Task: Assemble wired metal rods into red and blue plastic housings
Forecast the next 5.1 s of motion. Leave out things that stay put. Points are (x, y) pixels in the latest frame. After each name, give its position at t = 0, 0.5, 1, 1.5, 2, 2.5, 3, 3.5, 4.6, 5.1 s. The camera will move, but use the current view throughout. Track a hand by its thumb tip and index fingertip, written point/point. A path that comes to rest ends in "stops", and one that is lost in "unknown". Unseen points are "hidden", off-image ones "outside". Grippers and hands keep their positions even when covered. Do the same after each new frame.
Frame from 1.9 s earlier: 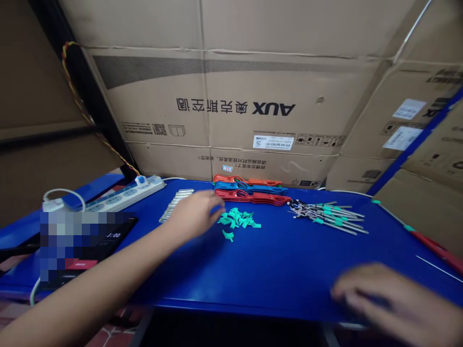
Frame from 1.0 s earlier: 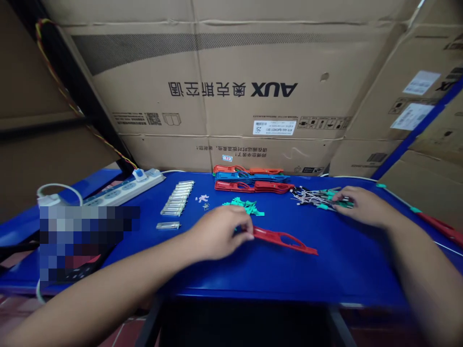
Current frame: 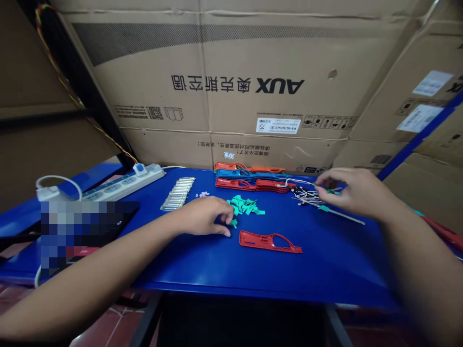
red plastic housing half: (270, 243) (268, 242) (254, 226) (257, 225) (257, 225) (257, 225) (265, 224) stops
wired metal rod with green collar: (318, 186) (291, 217) (275, 227) (278, 239) (282, 242) (282, 237) (280, 227) (281, 224) (289, 224) (289, 225)
left hand: (229, 233)/(226, 226) (253, 244)/(255, 224) (229, 222)/(246, 216) (239, 241)/(242, 241) (249, 237)/(251, 230) (270, 242)/(269, 237) (264, 229)/(265, 233) (257, 216)/(256, 224) (253, 235)/(257, 229) (258, 227)/(260, 223)
right hand: (318, 189)/(317, 188) (295, 221)/(293, 221) (280, 230)/(279, 230) (281, 240)/(279, 239) (289, 247)/(289, 244) (289, 241)/(284, 239) (282, 234)/(270, 220) (285, 227)/(279, 227) (291, 225)/(286, 226) (289, 225)/(283, 228)

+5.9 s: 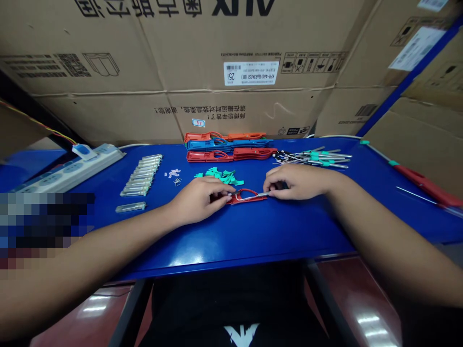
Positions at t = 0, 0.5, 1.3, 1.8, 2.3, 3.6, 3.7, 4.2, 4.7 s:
red plastic housing half: (242, 197) (241, 197) (234, 199) (233, 203) stops
wired metal rod with green collar: (268, 194) (264, 197) (258, 195) (257, 197) stops
left hand: (232, 198)/(237, 192) (233, 194)/(237, 193) (230, 193)/(236, 193) (226, 196)/(232, 197) (225, 196)/(231, 198) (224, 197)/(232, 199) (224, 197)/(233, 195) (226, 203)/(231, 202) (227, 201)/(230, 203)
right hand: (271, 195)/(267, 197) (266, 196)/(260, 194) (244, 193)/(234, 195) (246, 197)/(235, 200) (246, 198)/(234, 201) (243, 202)/(234, 195) (244, 202)/(236, 195) (243, 200)/(231, 202) (241, 200)/(231, 202)

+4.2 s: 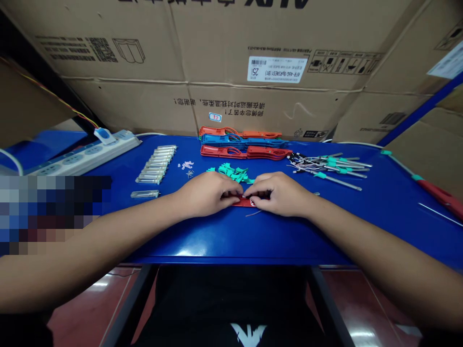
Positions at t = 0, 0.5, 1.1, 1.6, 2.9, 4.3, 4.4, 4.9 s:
wired metal rod with green collar: (269, 200) (270, 200) (278, 203) (274, 202) (273, 201) (272, 201) (272, 201) (268, 201)
left hand: (237, 200)/(242, 200) (238, 198)/(241, 200) (239, 200)/(242, 200) (237, 200)/(250, 199) (240, 203)/(250, 207) (232, 202)/(249, 207) (232, 202)/(250, 207) (192, 144)/(194, 144)
right hand: (254, 199)/(242, 199) (252, 199)/(241, 200) (277, 191)/(270, 192) (281, 204)/(271, 204) (274, 201)/(269, 202) (268, 206)/(263, 202) (270, 197)/(265, 197) (270, 180)/(266, 176)

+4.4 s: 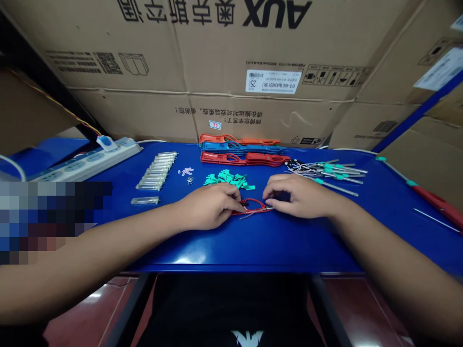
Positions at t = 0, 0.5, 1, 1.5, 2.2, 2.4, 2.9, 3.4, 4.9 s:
red plastic housing half: (247, 207) (238, 208) (238, 208) (238, 208) (246, 207) (245, 208) (243, 205) (239, 208) (238, 208)
small green plastic trigger: hidden hidden (250, 188) (244, 190) (254, 196) (252, 200) (250, 204) stops
left hand: (232, 209)/(249, 214) (192, 152)/(194, 152) (222, 189)/(225, 189) (245, 197)/(246, 187) (244, 226)/(241, 218) (244, 222)/(242, 220) (252, 233)/(252, 232) (233, 208)/(240, 206) (233, 207)/(239, 205)
right hand: (268, 204)/(264, 204) (268, 186)/(264, 183) (252, 191)/(251, 188) (250, 195)/(250, 196) (261, 200)/(261, 200) (261, 203)/(259, 205) (260, 206)/(257, 209) (259, 207)/(257, 210) (258, 211)/(260, 212)

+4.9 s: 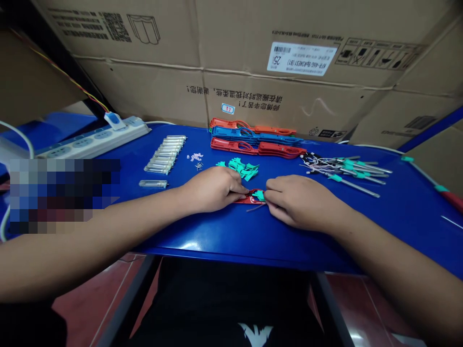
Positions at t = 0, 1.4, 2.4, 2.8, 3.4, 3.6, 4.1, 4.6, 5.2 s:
left hand: (244, 197)/(249, 196) (245, 205)/(248, 198) (250, 202)/(255, 193) (251, 201)/(256, 194) (249, 200)/(254, 193) (250, 200)/(254, 192) (249, 201)/(254, 191) (250, 201)/(253, 194) (252, 205)/(255, 194)
right hand: (270, 204)/(271, 205) (260, 204)/(264, 209) (266, 197)/(263, 201) (262, 198)/(263, 201) (262, 202)/(264, 202) (263, 197)/(263, 199) (281, 204)/(274, 204) (276, 208)/(274, 197) (270, 202)/(268, 198)

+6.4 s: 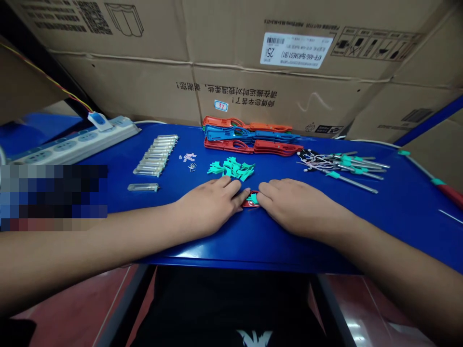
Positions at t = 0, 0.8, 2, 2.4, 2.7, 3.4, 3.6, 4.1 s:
left hand: (241, 208)/(247, 192) (240, 209)/(249, 193) (239, 211)/(246, 200) (240, 210)/(245, 200) (239, 210)/(246, 201) (241, 208)/(249, 202) (239, 207)/(249, 197) (204, 183)/(208, 181)
right hand: (268, 203)/(267, 206) (264, 204)/(269, 205) (261, 201)/(262, 208) (260, 203)/(260, 210) (255, 203)/(260, 207) (251, 200)/(258, 205) (260, 193)/(265, 199) (269, 186)/(265, 186)

